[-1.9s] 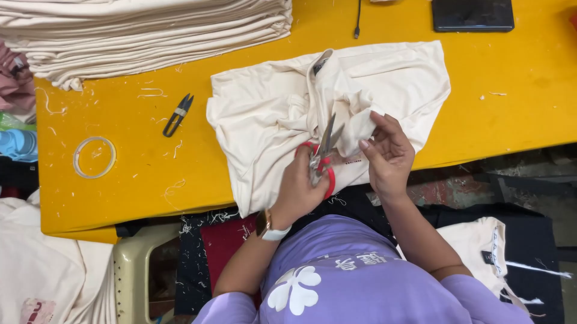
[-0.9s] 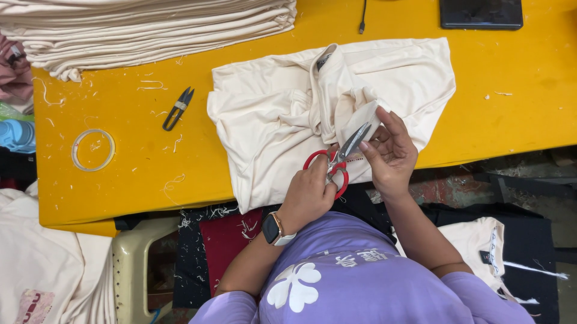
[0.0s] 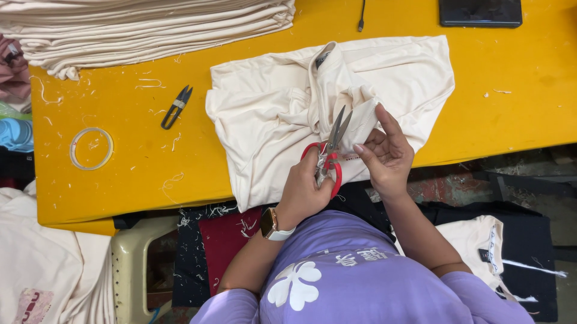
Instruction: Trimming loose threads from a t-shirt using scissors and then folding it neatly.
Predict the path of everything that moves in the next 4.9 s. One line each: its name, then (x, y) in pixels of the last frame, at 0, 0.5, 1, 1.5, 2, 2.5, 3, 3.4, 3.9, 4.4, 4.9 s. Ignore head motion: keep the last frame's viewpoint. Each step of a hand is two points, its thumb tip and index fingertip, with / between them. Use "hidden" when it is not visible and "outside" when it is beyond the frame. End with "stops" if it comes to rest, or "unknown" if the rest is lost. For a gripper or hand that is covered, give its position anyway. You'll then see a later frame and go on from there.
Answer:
red-handled scissors: (329, 151) (335, 154) (309, 141) (320, 165) (325, 154) (342, 163) (348, 161) (349, 162) (348, 162) (348, 163) (353, 159)
left hand: (331, 176)/(328, 153) (324, 180)/(325, 163) (338, 154)/(317, 139) (337, 178)/(322, 168) (349, 171)/(328, 153) (334, 189)/(334, 163) (340, 188)/(342, 160) (339, 191)/(341, 165) (337, 191)/(340, 168) (337, 191)/(340, 173) (347, 188)/(350, 165)
right hand: (356, 145)/(381, 108) (351, 149)/(377, 112) (334, 167)/(349, 135) (384, 138)/(403, 96) (370, 142)/(390, 111) (375, 147)/(394, 120) (371, 148)/(396, 120) (374, 147)/(397, 121) (370, 146)/(396, 115) (372, 146)/(393, 120) (367, 150)/(390, 119)

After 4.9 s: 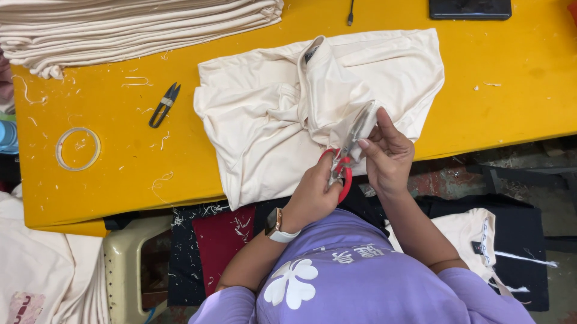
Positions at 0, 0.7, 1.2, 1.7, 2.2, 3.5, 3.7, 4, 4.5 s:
red-handled scissors: (343, 155) (346, 136) (314, 130) (296, 145) (311, 161) (326, 135) (342, 147) (335, 135) (344, 141)
left hand: (338, 184)/(341, 161) (346, 147)/(342, 134) (339, 141)/(328, 126) (315, 149)/(299, 137) (304, 174)/(305, 155) (333, 151)/(330, 137) (342, 152)/(342, 138) (337, 148)/(337, 132) (340, 153)/(340, 131)
right hand: (358, 145)/(380, 113) (358, 140)/(376, 111) (353, 141)/(368, 110) (356, 143)/(372, 111) (356, 146)/(381, 113) (359, 149)/(380, 118) (360, 149)/(378, 120) (359, 147)/(377, 116) (358, 147)/(373, 117)

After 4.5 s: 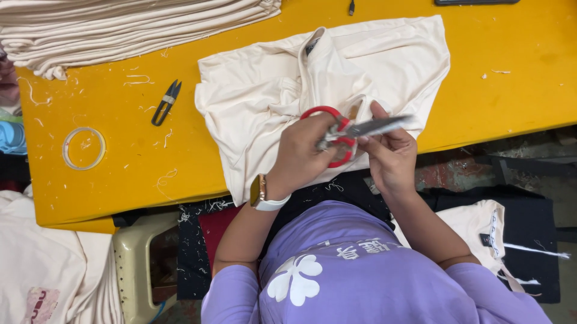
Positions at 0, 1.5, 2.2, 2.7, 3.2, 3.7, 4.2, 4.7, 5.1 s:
cream t-shirt: (322, 98) (347, 104) (342, 100) (342, 107) (344, 100) (346, 99) (341, 96) stops
red-handled scissors: (344, 134) (164, 150) (159, 159) stops
left hand: (342, 146)/(341, 125) (162, 160)/(159, 162) (164, 75)/(169, 81) (277, 142)/(285, 119) (278, 97)/(281, 87) (277, 143)/(276, 139) (291, 153)/(278, 147) (281, 151)/(283, 151) (275, 149)/(276, 153)
right hand: (361, 140)/(375, 109) (520, 103)/(520, 97) (249, 75)/(246, 59) (338, 32)/(334, 13) (323, 137)/(324, 146) (297, 94)/(304, 94) (288, 143)/(283, 134) (300, 151)/(296, 133) (301, 155)/(299, 136)

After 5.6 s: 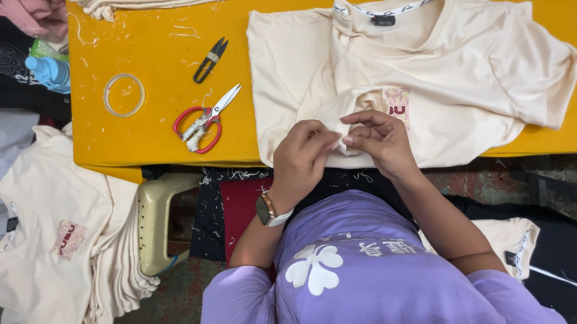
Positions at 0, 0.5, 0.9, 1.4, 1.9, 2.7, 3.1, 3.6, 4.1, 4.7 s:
black thread snips: (211, 60) (211, 60) (214, 54) (296, 109) (335, 138) (319, 130) (323, 132) (329, 148) (211, 85) (211, 85)
left hand: (334, 140)/(334, 139) (336, 137)/(338, 140) (233, 65)/(206, 51) (294, 121)/(295, 104) (337, 144)/(339, 124) (320, 137)/(327, 117) (327, 139)/(330, 121) (328, 141)/(341, 138) (281, 122)/(266, 101) (308, 145)/(300, 142)
right hand: (346, 145)/(347, 124) (346, 145)/(347, 126) (349, 141)/(352, 119) (355, 139)/(356, 119) (356, 143)/(357, 120) (351, 143)/(353, 119) (353, 145)/(355, 121) (349, 146)/(352, 122) (347, 166)/(336, 149) (395, 127)/(390, 133)

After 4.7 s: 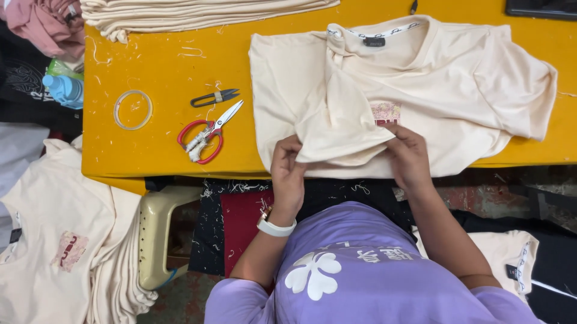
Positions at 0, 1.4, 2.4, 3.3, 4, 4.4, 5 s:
red-handled scissors: (211, 131) (211, 131) (211, 131) (200, 124) (318, 165) (329, 163) (331, 162)
left hand: (305, 152)/(298, 149) (314, 151)/(316, 127) (359, 171)/(380, 148) (204, 149)/(191, 137) (310, 192)/(315, 151) (318, 190)/(322, 160) (322, 187)/(326, 163)
right hand: (387, 136)/(383, 141) (456, 110)/(435, 140) (424, 89)/(424, 82) (362, 142)/(368, 113) (354, 149)/(373, 114) (357, 147)/(379, 114) (357, 146)/(380, 112)

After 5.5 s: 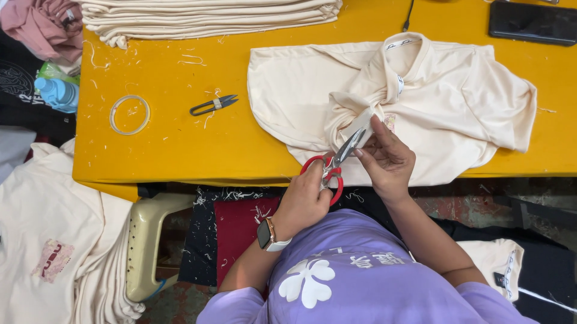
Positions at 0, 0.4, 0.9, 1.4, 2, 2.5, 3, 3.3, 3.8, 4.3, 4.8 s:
red-handled scissors: (333, 166) (338, 162) (332, 159) (338, 158) (315, 125) (347, 126) (351, 128) (358, 135) (349, 132) (315, 109) (336, 100)
left hand: (323, 191)/(326, 168) (328, 188)/(332, 164) (326, 186)/(325, 167) (329, 183)/(332, 159) (331, 145)/(324, 124) (344, 139)/(342, 121) (338, 142)/(341, 126) (340, 146)/(347, 131) (338, 147)/(340, 128) (327, 123)/(318, 108) (334, 117)/(331, 101)
right hand: (356, 151)/(377, 120) (356, 154)/(376, 121) (354, 152)/(375, 116) (354, 154)/(376, 120) (371, 136)/(375, 123) (354, 142)/(366, 119) (348, 144)/(360, 121) (347, 147)/(358, 122) (346, 151)/(358, 127) (355, 144)/(362, 119) (395, 118)/(403, 85)

